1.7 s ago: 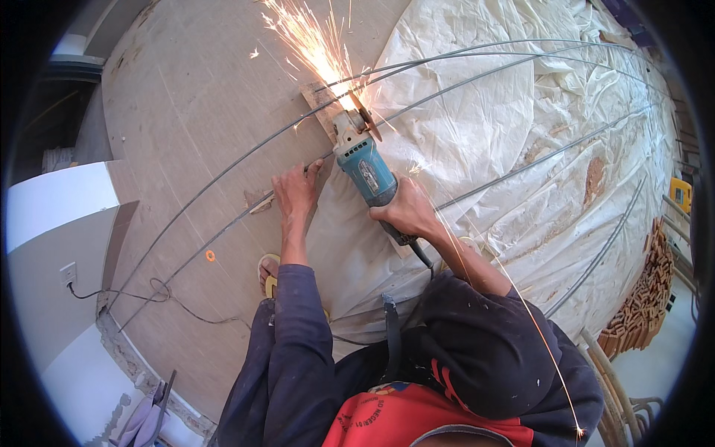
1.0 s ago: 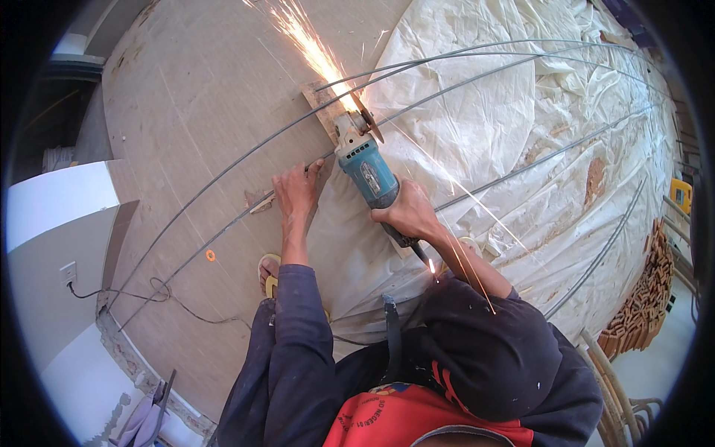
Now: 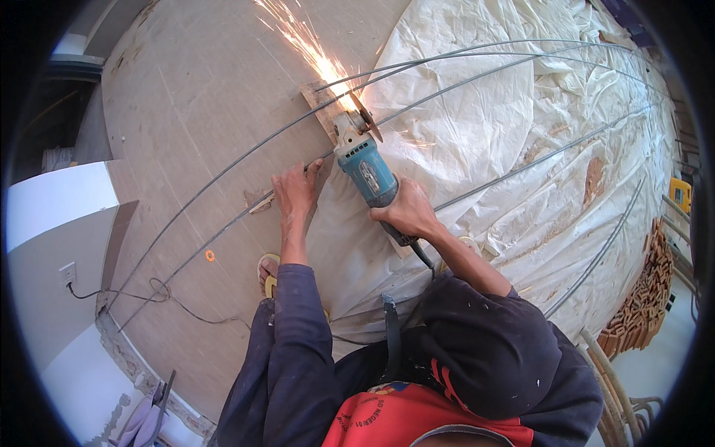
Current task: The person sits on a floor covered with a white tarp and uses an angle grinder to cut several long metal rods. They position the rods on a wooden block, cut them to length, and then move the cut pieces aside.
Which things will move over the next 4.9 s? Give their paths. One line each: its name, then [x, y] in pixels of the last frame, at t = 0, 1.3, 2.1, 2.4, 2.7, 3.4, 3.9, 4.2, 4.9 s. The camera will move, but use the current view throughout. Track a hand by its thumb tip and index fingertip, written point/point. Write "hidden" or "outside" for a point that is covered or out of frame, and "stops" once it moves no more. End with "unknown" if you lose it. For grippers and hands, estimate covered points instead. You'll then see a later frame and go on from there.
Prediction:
teal angle grinder: [368, 170] [366, 167] [366, 167] [366, 168] [365, 167] [364, 167] [418, 168] [454, 166] [355, 171]
left hand: [320, 161]/[305, 177] [318, 161]/[303, 177] [318, 161]/[304, 177] [318, 161]/[304, 177] [318, 161]/[304, 178] [319, 161]/[305, 177] [328, 163]/[307, 160] [362, 180]/[346, 173] [341, 192]/[358, 183]
right hand: [376, 212]/[388, 189] [374, 209]/[385, 189] [373, 211]/[385, 188] [374, 211]/[386, 188] [373, 210]/[386, 189] [373, 210]/[383, 186] [414, 221]/[424, 191] [445, 224]/[460, 194] [368, 215]/[380, 189]

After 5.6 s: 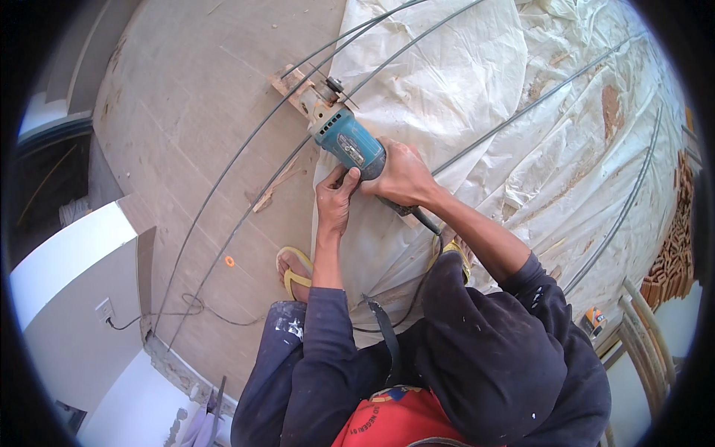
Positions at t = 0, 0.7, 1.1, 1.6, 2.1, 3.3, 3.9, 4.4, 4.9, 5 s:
left hand: [355, 168]/[358, 161] [355, 168]/[358, 162] [356, 170]/[359, 164] [322, 166]/[318, 164] [295, 160]/[290, 163] stops

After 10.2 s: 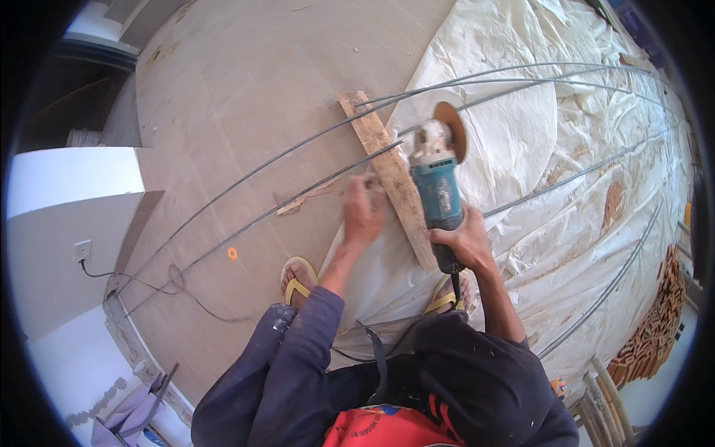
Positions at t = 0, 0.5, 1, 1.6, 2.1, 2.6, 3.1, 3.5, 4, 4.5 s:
teal angle grinder: [437, 184] [459, 172] [472, 177] [480, 180] [519, 200] [505, 214] [538, 254] [549, 240] [544, 242] [556, 255]
left hand: [385, 190]/[374, 174] [480, 258]/[476, 220] [457, 228]/[433, 200] [455, 226]/[435, 200] [490, 265]/[477, 224] [484, 269]/[472, 227] [489, 296]/[504, 253] [411, 208]/[423, 174] [264, 234]/[274, 204] [268, 234]/[257, 215]
right hand: [432, 233]/[439, 210] [454, 230]/[455, 193] [500, 191]/[471, 174] [498, 198]/[475, 180] [512, 225]/[500, 198] [488, 230]/[492, 221] [522, 259]/[524, 252] [542, 237]/[543, 248] [536, 243]/[544, 256] [545, 254]/[547, 261]

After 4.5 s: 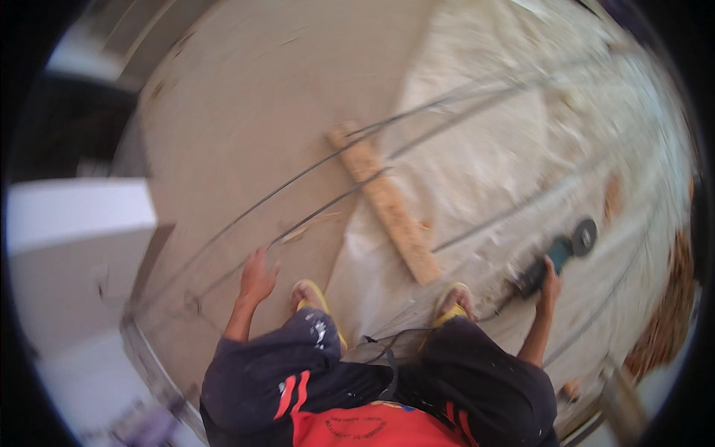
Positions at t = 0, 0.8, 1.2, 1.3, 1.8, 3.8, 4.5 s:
thin grey metal rod: [266, 247] [241, 281] [245, 275] [251, 273] [225, 267] [244, 249] [254, 232]
long grey metal rod: [366, 135] [366, 135] [366, 135] [366, 135] [366, 135] [353, 154] [357, 144]
left hand: [274, 266]/[263, 249] [267, 269]/[268, 256] [284, 248]/[279, 236] [268, 251]/[251, 246] [213, 274]/[215, 273] [206, 284]/[207, 283] [192, 267]/[186, 272]
right hand: [544, 256]/[548, 261] [371, 241]/[350, 223] [314, 231]/[303, 227] [314, 228]/[304, 228] [307, 209]/[294, 211] [299, 210]/[284, 201] [289, 207]/[281, 200]

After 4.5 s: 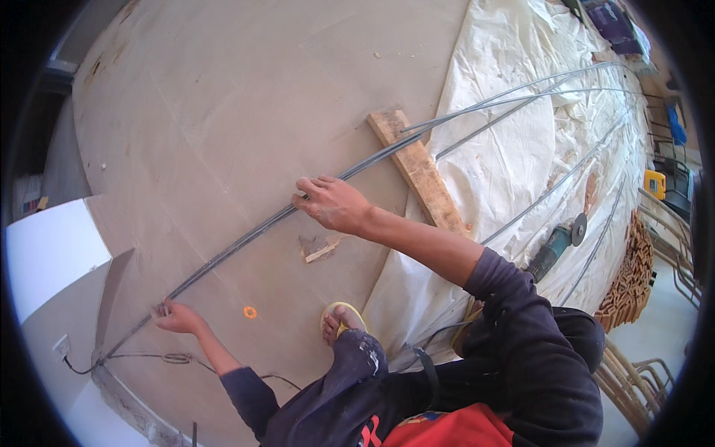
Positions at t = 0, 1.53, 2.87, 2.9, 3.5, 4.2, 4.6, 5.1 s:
thin grey metal rod: [246, 240] [292, 209] [307, 242] [308, 243] [312, 245] [310, 251] [320, 252] [324, 245]
long grey metal rod: [413, 135] [451, 131] [473, 153] [474, 155] [480, 171] [465, 187] [452, 186] [468, 187]
long grey metal rod: [536, 95] [544, 120] [520, 81] stops
wooden block: [425, 179] [425, 179] [425, 179] [425, 179] [428, 200] [415, 211] [421, 216] [421, 216]
left hand: [163, 296]/[155, 302] [307, 200]/[300, 199] [325, 234]/[320, 232] [326, 236]/[322, 233] [330, 239]/[325, 236] [333, 239]/[327, 238] [332, 237]/[327, 235] [321, 239]/[318, 234]
right hand: [307, 208]/[292, 198] [485, 154]/[478, 144] [464, 120]/[480, 97] [465, 124]/[482, 100] [432, 243]/[440, 198] [420, 246]/[429, 208] [433, 188]/[428, 173] [421, 185]/[417, 181]

